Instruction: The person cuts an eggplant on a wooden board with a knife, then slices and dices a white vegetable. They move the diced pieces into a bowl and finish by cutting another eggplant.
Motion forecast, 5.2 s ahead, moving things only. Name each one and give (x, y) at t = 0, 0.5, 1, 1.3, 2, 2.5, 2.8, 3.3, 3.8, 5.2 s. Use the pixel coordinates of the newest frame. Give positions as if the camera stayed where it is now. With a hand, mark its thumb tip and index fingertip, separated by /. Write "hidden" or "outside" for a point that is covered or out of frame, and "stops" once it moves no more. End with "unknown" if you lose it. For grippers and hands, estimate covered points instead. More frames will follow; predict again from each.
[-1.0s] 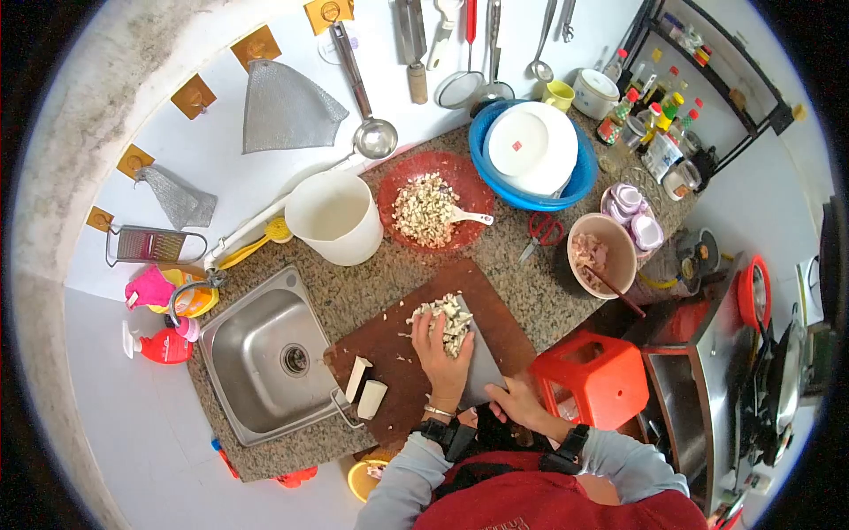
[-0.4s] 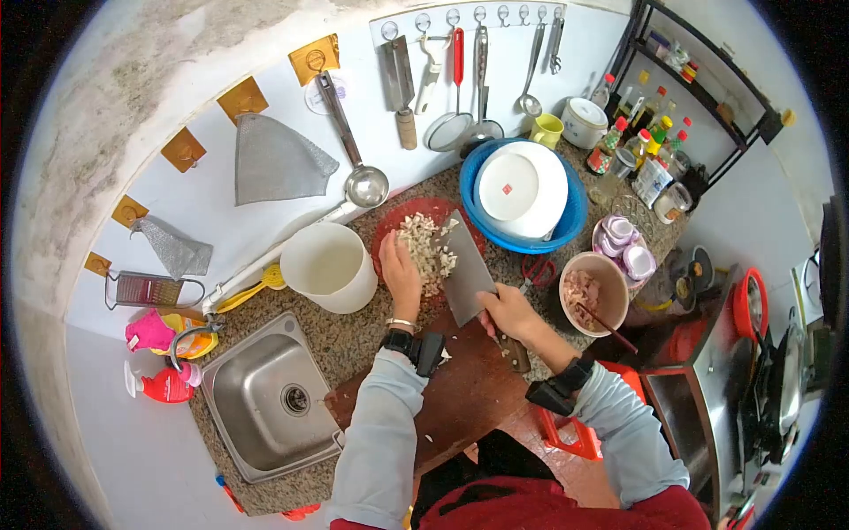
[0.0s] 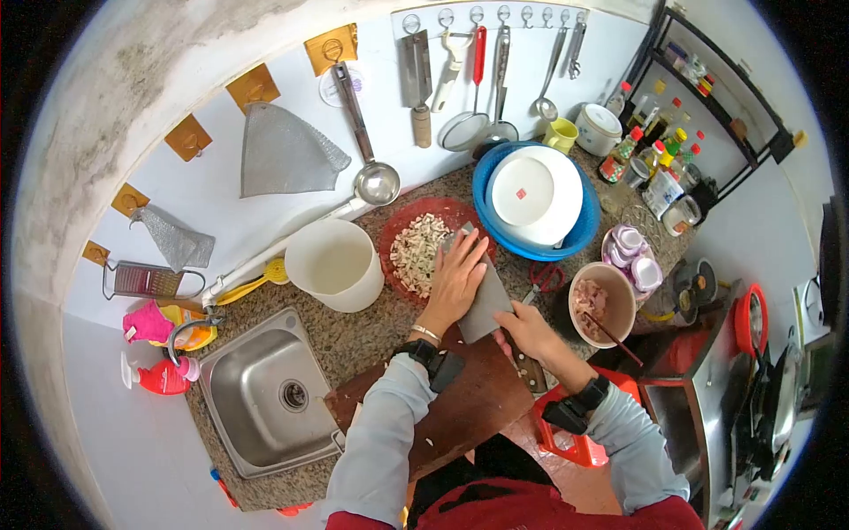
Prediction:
steel cleaver: (486, 299) (501, 341) (483, 360) (444, 388) (500, 313) (475, 368) (474, 363) (477, 360) hidden (474, 374)
purple-skinned eggplant piece: (373, 444) (373, 444) (373, 444) (373, 444) (373, 444) (373, 444) (373, 443) (416, 408) (410, 409) (431, 408)
left hand: (484, 266)/(484, 240) (414, 257)/(417, 245) (420, 404)/(395, 386) unknown
right hand: (495, 313)/(497, 327) (528, 379)/(527, 382) (511, 391)/(512, 393) (472, 414)/(472, 415) (518, 358)/(514, 359) (509, 403)/(514, 393) (501, 399)/(511, 391) (503, 397)/(510, 386) (501, 400)/(506, 384) (494, 416)/(503, 411)

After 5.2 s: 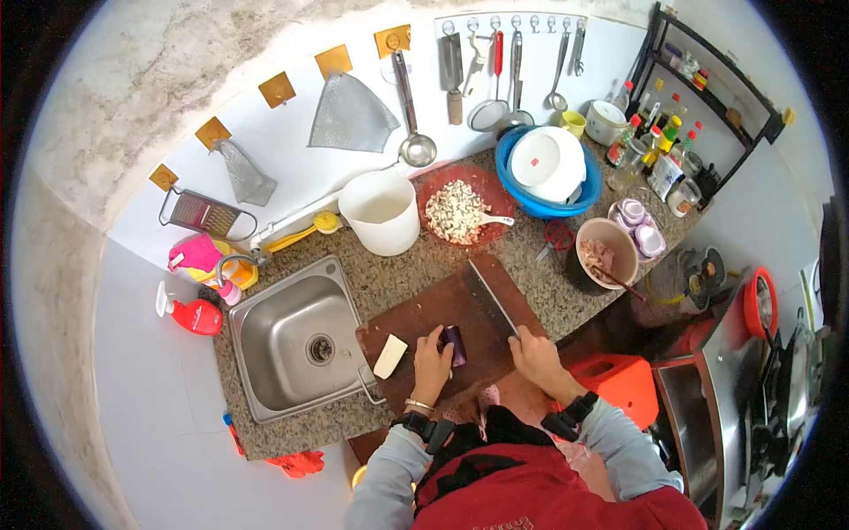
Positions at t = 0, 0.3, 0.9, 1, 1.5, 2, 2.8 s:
steel cleaver: (495, 298) (481, 322) (478, 329) (472, 321) (470, 323) stops
right hand: (512, 339)/(521, 337) (503, 357)/(512, 356) (501, 360)/(509, 357) (494, 353)/(502, 351) (494, 352)/(503, 352) (494, 356)/(503, 355) (484, 352)/(494, 351)

